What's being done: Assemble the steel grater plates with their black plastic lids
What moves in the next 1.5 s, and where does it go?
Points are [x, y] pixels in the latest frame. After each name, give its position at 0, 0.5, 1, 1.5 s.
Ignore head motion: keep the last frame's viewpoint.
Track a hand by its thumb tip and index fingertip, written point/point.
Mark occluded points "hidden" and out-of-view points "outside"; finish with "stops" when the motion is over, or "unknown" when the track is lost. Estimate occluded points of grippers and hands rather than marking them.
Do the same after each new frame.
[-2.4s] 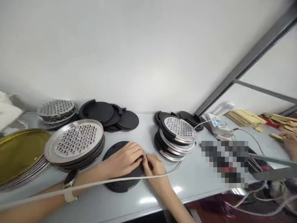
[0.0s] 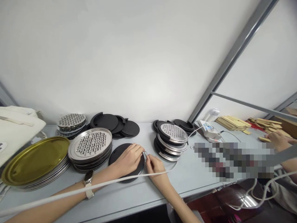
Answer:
left hand: [140, 153]/[144, 155] [140, 156]/[145, 157] [135, 154]/[141, 155] [124, 194]/[135, 185]
right hand: [148, 158]/[148, 167] [148, 156]/[149, 166] [146, 158]/[148, 165] [140, 165]/[137, 164]

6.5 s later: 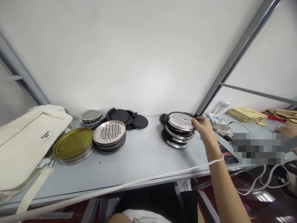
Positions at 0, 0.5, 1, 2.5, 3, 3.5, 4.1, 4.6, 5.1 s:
perforated steel grater disc: [91, 114] [91, 114] [91, 114] [99, 99] [142, 140] [139, 141] [139, 143] stops
gold metal plate: [74, 143] [74, 143] [74, 143] [74, 143] [74, 143] [74, 143] [76, 142] [79, 140] [79, 140]
right hand: [192, 119]/[194, 117] [196, 119]/[199, 113] [147, 136]/[139, 133] [144, 136]/[142, 136] [147, 132]/[145, 133] [147, 135]/[145, 135] stops

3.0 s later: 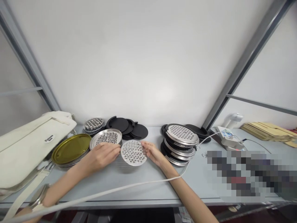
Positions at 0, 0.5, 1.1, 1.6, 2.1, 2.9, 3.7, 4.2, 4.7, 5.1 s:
perforated steel grater disc: [134, 152] [133, 153] [133, 155] [133, 156] [133, 156] [133, 157] [136, 152] [169, 151] [150, 161] [143, 162]
gold metal plate: [71, 149] [71, 149] [72, 148] [75, 146] [74, 146] hidden hidden [136, 174] [140, 168] [142, 163]
left hand: [114, 155]/[121, 151] [83, 156]/[80, 155] [80, 151]/[78, 152] [79, 151]/[78, 153] [82, 151]/[79, 152] unknown
right hand: [142, 144]/[140, 145] [142, 147]/[141, 147] [141, 146]/[141, 147] [141, 147]/[140, 147] [140, 147]/[140, 147] [140, 148]/[140, 148] [144, 145]/[143, 145] [177, 149]/[173, 141] [159, 147]/[158, 145] [150, 157]/[148, 153]

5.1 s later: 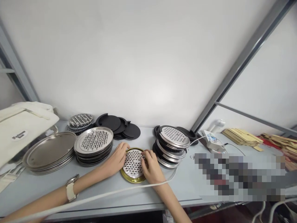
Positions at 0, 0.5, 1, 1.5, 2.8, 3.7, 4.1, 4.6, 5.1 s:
left hand: [125, 154]/[131, 151] [127, 153]/[132, 153] [125, 153]/[130, 152] [127, 155]/[130, 153] [125, 149]/[128, 151] [137, 168]/[135, 154] [133, 160]/[135, 153] [126, 154]/[129, 152] [126, 153]/[127, 154]
right hand: [143, 158]/[140, 155] [142, 165]/[140, 167] [141, 168]/[136, 165] [151, 164]/[145, 161] [144, 165]/[143, 158] [142, 166]/[145, 156] [143, 166]/[143, 157] [139, 171]/[137, 161] [139, 174]/[137, 163]

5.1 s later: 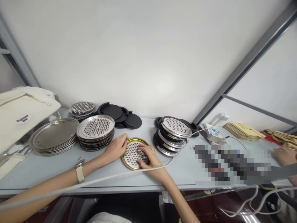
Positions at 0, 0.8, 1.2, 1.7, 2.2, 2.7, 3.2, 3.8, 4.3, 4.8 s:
perforated steel grater disc: [136, 154] [139, 149] [142, 148] [139, 150] [137, 153] [137, 150] [139, 147] [138, 149] [136, 152] [136, 153]
right hand: [139, 160]/[138, 150] [141, 156]/[142, 146] [144, 155]/[143, 146] [143, 157]/[138, 148] [141, 160]/[136, 151] [142, 155]/[148, 142] [144, 152]/[149, 143] [143, 155]/[145, 147] [142, 156]/[144, 150] [141, 158]/[144, 150]

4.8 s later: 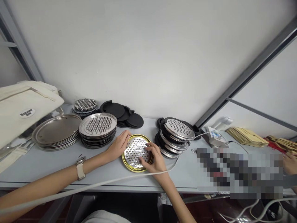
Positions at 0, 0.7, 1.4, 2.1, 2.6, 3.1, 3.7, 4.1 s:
left hand: [129, 136]/[131, 139] [129, 136]/[131, 139] [129, 136]/[131, 138] [130, 135]/[131, 138] [135, 142]/[136, 138] [136, 151]/[140, 145] [136, 152]/[140, 151] [136, 152]/[141, 149]
right hand: [142, 157]/[145, 150] [141, 157]/[144, 151] [142, 156]/[144, 149] [142, 156]/[144, 150] [145, 152]/[146, 141] [141, 155]/[143, 142] [140, 154]/[141, 142] [139, 154]/[140, 143]

